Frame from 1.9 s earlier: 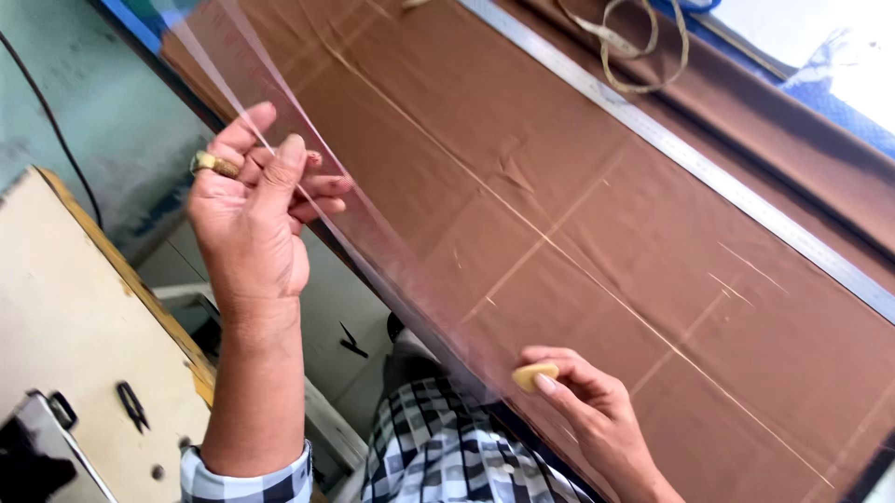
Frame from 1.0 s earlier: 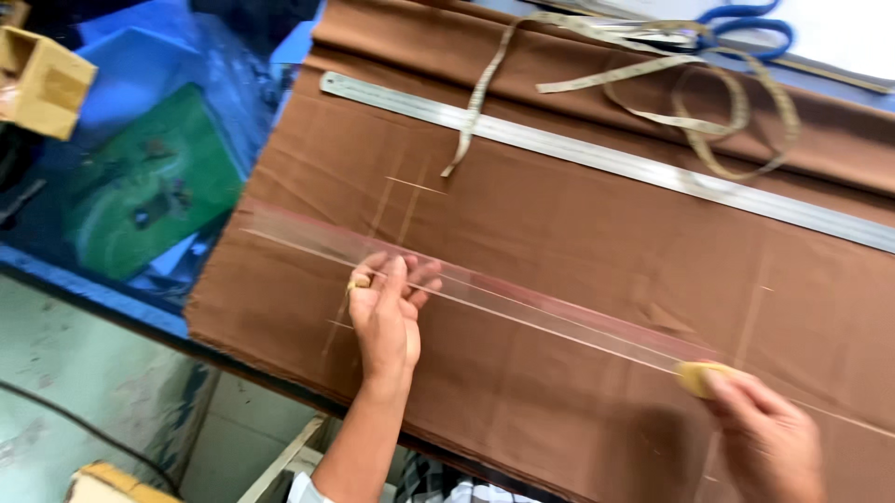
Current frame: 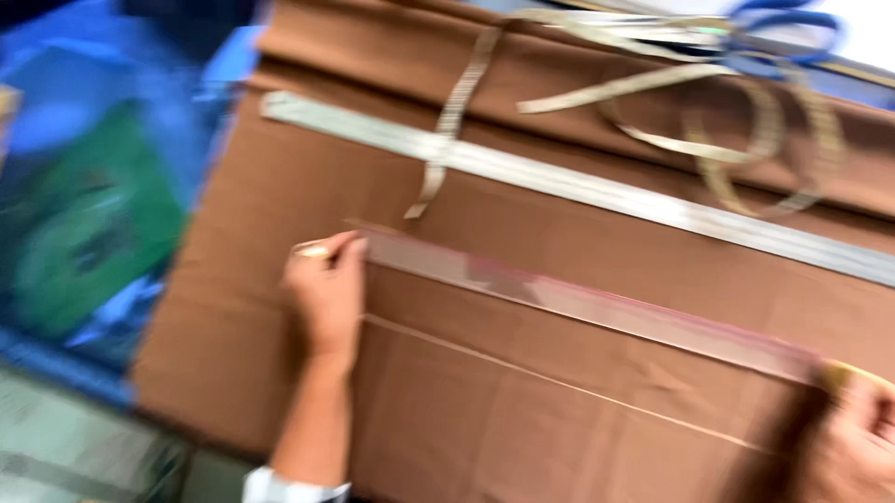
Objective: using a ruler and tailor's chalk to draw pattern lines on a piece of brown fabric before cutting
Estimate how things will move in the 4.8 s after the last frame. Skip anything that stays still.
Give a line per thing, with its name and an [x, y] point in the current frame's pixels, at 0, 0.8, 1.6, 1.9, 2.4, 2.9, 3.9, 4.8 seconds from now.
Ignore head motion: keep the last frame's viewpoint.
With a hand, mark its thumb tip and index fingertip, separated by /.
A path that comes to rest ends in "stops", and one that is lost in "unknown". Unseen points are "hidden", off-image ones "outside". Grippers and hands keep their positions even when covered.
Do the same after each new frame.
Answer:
clear pink plastic ruler: [587, 306] [555, 297] [592, 308] [573, 304] [556, 296] [570, 296] [583, 301] [575, 358]
yellow tailor's chalk: [847, 376] [854, 392] [467, 240] [388, 216] [435, 237] [590, 277] [876, 362] outside
left hand: [360, 244]/[355, 236] [344, 241]/[342, 230] [457, 271]/[439, 260] [455, 270]/[436, 262] [455, 269]/[434, 258] [595, 337]/[605, 336] [688, 339]/[703, 328] [339, 261]/[345, 269]
right hand: [879, 383]/[875, 392] [870, 395]/[865, 395] [482, 245]/[483, 227] [396, 213]/[391, 195] [436, 241]/[431, 237] [594, 281]/[595, 276] [863, 375]/[870, 351] outside

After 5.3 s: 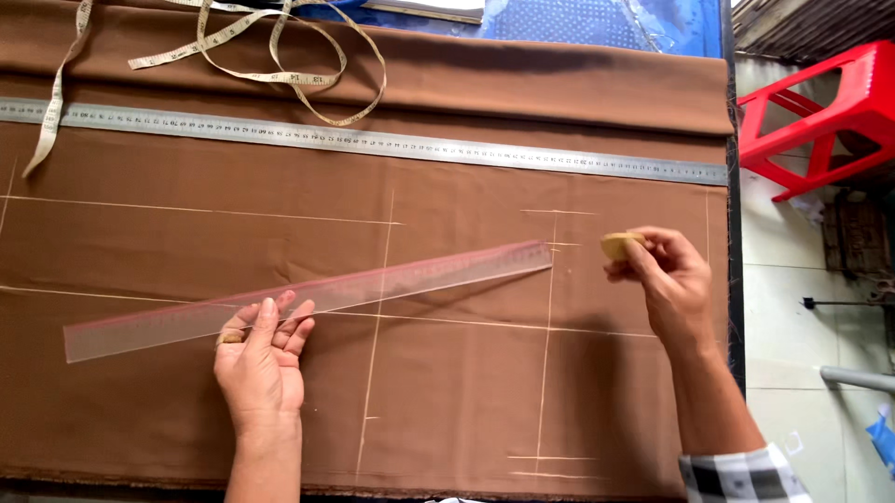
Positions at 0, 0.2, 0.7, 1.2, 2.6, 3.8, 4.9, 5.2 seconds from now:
clear pink plastic ruler: [319, 296] [353, 276] [349, 266] [348, 254] [271, 248] [164, 228] [216, 374] [177, 436]
yellow tailor's chalk: [621, 245] [589, 210] [561, 205] [565, 204] [481, 218] [390, 221] [398, 375] [370, 409]
left hand: [271, 302]/[259, 309] [304, 287]/[283, 291] [302, 270]/[282, 271] [304, 259]/[282, 262] [245, 246]/[218, 250] [154, 223]/[129, 228] [231, 473]/[210, 494] [67, 462]/[11, 457]
right hand: [627, 245]/[628, 241] [597, 213]/[598, 201] [566, 203]/[562, 196] [570, 205]/[565, 199] [488, 219]/[486, 214] [392, 223]/[389, 216] [400, 373]/[406, 374] [372, 406]/[378, 402]

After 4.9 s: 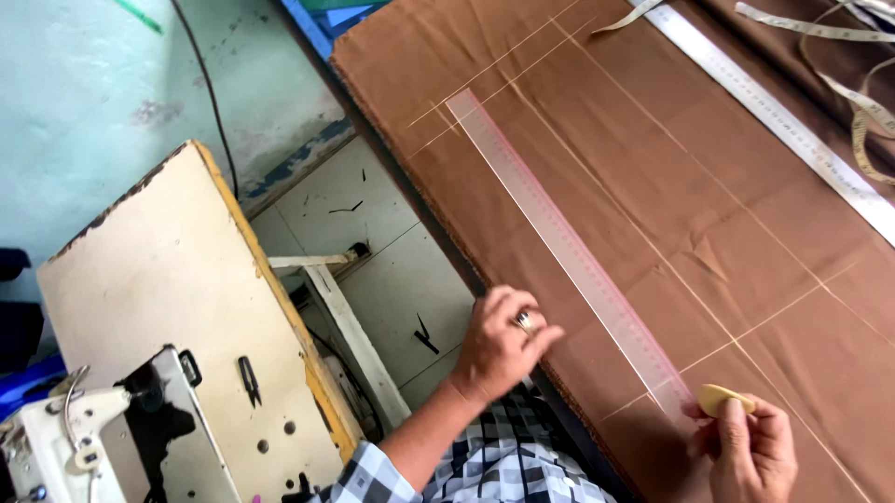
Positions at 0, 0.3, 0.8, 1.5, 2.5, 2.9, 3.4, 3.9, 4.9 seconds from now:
clear pink plastic ruler: [573, 258] [545, 275] [532, 266] [535, 262] [538, 264] [536, 275] [507, 241] [498, 223] [501, 230]
yellow tailor's chalk: [723, 401] [674, 397] [666, 391] [699, 435] [702, 436] [727, 399] [488, 167] [470, 119] [458, 118]
left hand: [562, 333]/[537, 330] [486, 228]/[468, 196] [484, 200]/[464, 160] [482, 201]/[463, 163] [478, 190]/[461, 162] [480, 194]/[475, 186] [498, 216]/[474, 188] [493, 204]/[470, 178] [497, 211]/[479, 191]
right hand: [733, 402]/[728, 407] [686, 399]/[681, 399] [677, 389]/[670, 394] [705, 443]/[703, 438] [710, 442]/[707, 440] [727, 405]/[730, 401] [492, 176]/[500, 162] [473, 123]/[476, 104] [459, 124]/[461, 104]

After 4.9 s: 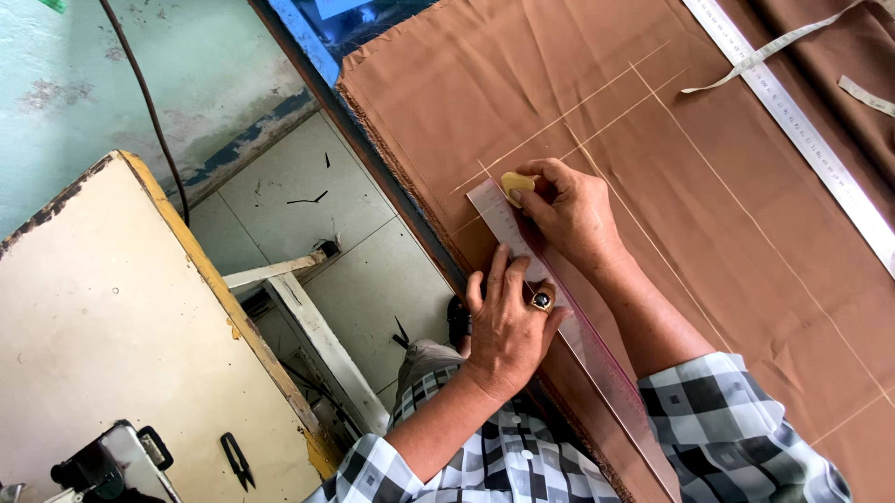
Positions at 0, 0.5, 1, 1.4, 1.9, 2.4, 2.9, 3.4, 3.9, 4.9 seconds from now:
clear pink plastic ruler: [578, 340] [592, 356] [602, 372] [612, 384] [621, 393] [627, 398] [649, 426] outside outside outside
yellow tailor's chalk: [516, 186] [526, 208] [628, 353] [654, 393] [696, 456] outside outside outside outside outside
left hand: [568, 310]/[549, 287] [597, 350]/[560, 314] [593, 352]/[576, 336] [688, 486]/[650, 452] outside outside [631, 439]/[649, 404] outside [762, 463]/[796, 398] outside
right hand: [517, 193]/[521, 168] [525, 219]/[524, 196] [627, 361]/[625, 345] [655, 405]/[653, 391] [701, 471]/[697, 457] outside outside outside outside outside

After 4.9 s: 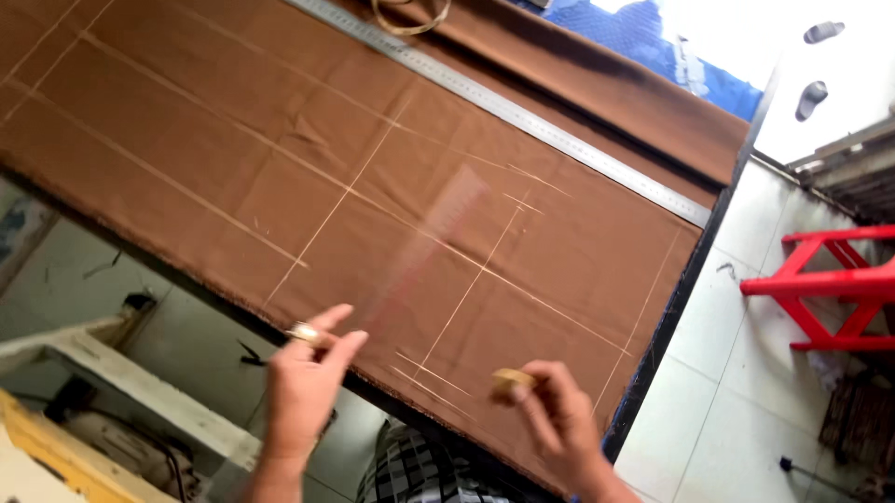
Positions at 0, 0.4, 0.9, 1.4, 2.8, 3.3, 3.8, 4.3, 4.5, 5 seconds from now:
clear pink plastic ruler: [385, 286] [421, 355] [437, 343] [431, 344] [569, 426] [552, 437] [513, 404] [397, 257] [459, 272] [531, 223]
yellow tailor's chalk: [512, 381] [543, 288] [519, 243] [515, 242] [682, 289] [677, 278] [764, 307] [589, 364] [651, 378] [700, 321]
left hand: [351, 340]/[340, 314] [438, 346]/[423, 320] [446, 335]/[428, 309] [400, 408]/[382, 386] [553, 487]/[539, 461] [547, 489]/[530, 457] [494, 464]/[490, 457] [445, 285]/[421, 277] [336, 210]/[336, 204] [370, 134]/[362, 125]
right hand: [508, 398]/[503, 385] [550, 293]/[549, 286] [523, 246]/[520, 239] [514, 244]/[510, 222] [687, 288]/[691, 288] [685, 277]/[682, 267] [750, 312]/[756, 304] [602, 374]/[590, 366] [649, 386]/[643, 374] [704, 327]/[710, 328]

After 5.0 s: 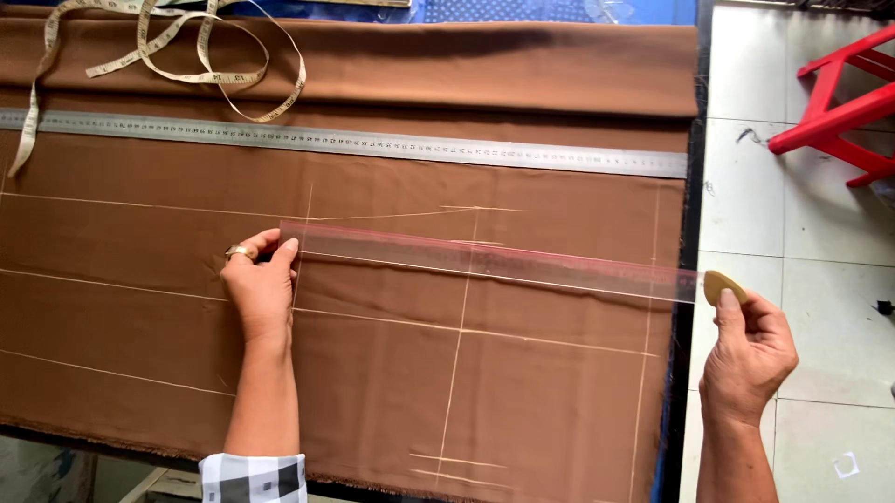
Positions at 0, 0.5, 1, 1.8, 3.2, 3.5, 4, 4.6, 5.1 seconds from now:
clear pink plastic ruler: [492, 261] [483, 264] [478, 265] [490, 259] [486, 260] [485, 261] [496, 259] [307, 285] [320, 236]
yellow tailor's chalk: [722, 288] [721, 295] [715, 291] [565, 242] [627, 250] [743, 243] [708, 282] [546, 370] [629, 289]
left hand: [290, 241]/[278, 234] [438, 280]/[417, 245] [522, 312]/[500, 263] [554, 313]/[520, 257] [642, 331]/[624, 277] [635, 322]/[619, 275] [298, 248]/[279, 242] [203, 242]/[202, 247] [336, 241]/[318, 241]
right hand: [728, 295]/[735, 291] [730, 302]/[738, 302] [723, 298]/[730, 297] [583, 243]/[586, 232] [640, 250]/[631, 247] [735, 259]/[732, 241] [721, 281]/[718, 276] [565, 375]/[563, 367] [635, 295]/[637, 285]

